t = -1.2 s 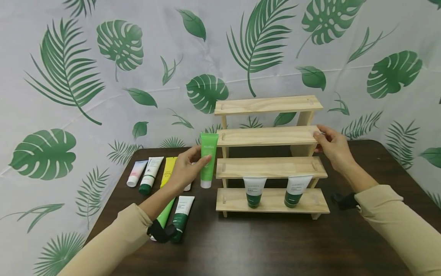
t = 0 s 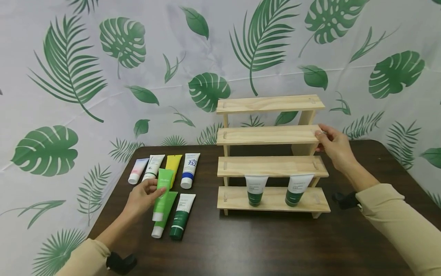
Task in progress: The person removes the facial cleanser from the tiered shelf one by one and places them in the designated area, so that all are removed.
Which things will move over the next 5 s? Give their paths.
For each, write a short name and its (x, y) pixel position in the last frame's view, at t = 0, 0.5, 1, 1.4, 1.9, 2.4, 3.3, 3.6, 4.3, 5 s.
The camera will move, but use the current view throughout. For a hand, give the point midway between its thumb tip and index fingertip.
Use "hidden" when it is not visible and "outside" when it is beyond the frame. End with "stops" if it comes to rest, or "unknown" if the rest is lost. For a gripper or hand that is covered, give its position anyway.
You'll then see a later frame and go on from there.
light green cleanser tube: (162, 194) (149, 205) (148, 210) stops
left hand: (166, 185) (153, 197) (151, 203) (151, 203) (151, 204) (149, 205) (146, 200) (155, 186) (214, 183) (249, 186)

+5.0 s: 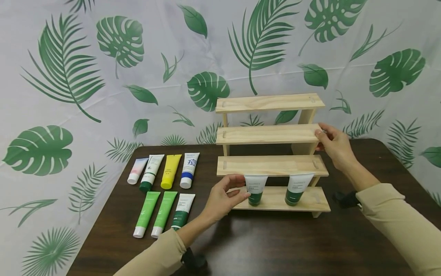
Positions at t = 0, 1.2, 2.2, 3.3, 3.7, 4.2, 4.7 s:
white and dark green cleanser tube: (255, 189) (255, 190) (229, 183) (175, 190) (158, 196) (137, 203) (128, 211)
left hand: (249, 186) (257, 188) (231, 181) (177, 185) (160, 190) (138, 198) (128, 205)

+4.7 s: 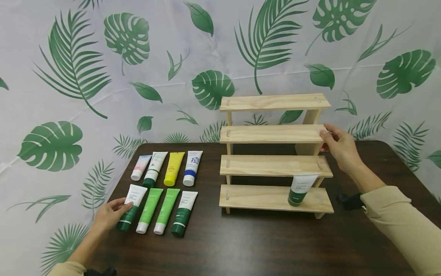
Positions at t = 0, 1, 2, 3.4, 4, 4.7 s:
left hand: (132, 202) (131, 202) (129, 203) (204, 175) (267, 184) (299, 188)

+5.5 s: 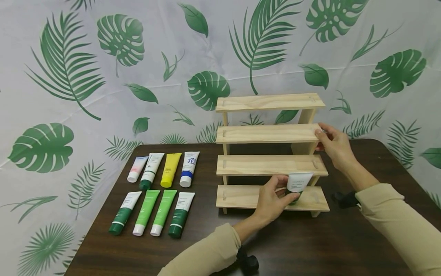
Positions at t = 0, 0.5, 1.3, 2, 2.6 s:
white and dark green cleanser tube: (297, 188) (293, 187) (256, 178) (217, 174) (184, 180)
left hand: (296, 187) (292, 186) (258, 177) (218, 172) (184, 177)

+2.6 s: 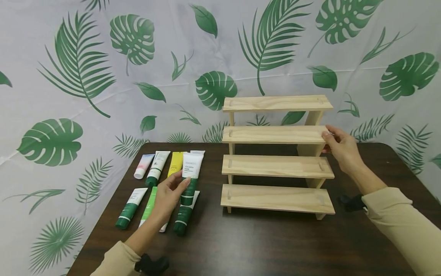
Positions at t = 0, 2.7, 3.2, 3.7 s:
white and dark green cleanser tube: (190, 178) (115, 203) stops
left hand: (190, 175) (114, 198) (113, 198) unknown
right hand: (328, 128) (327, 128) (327, 128) (341, 133)

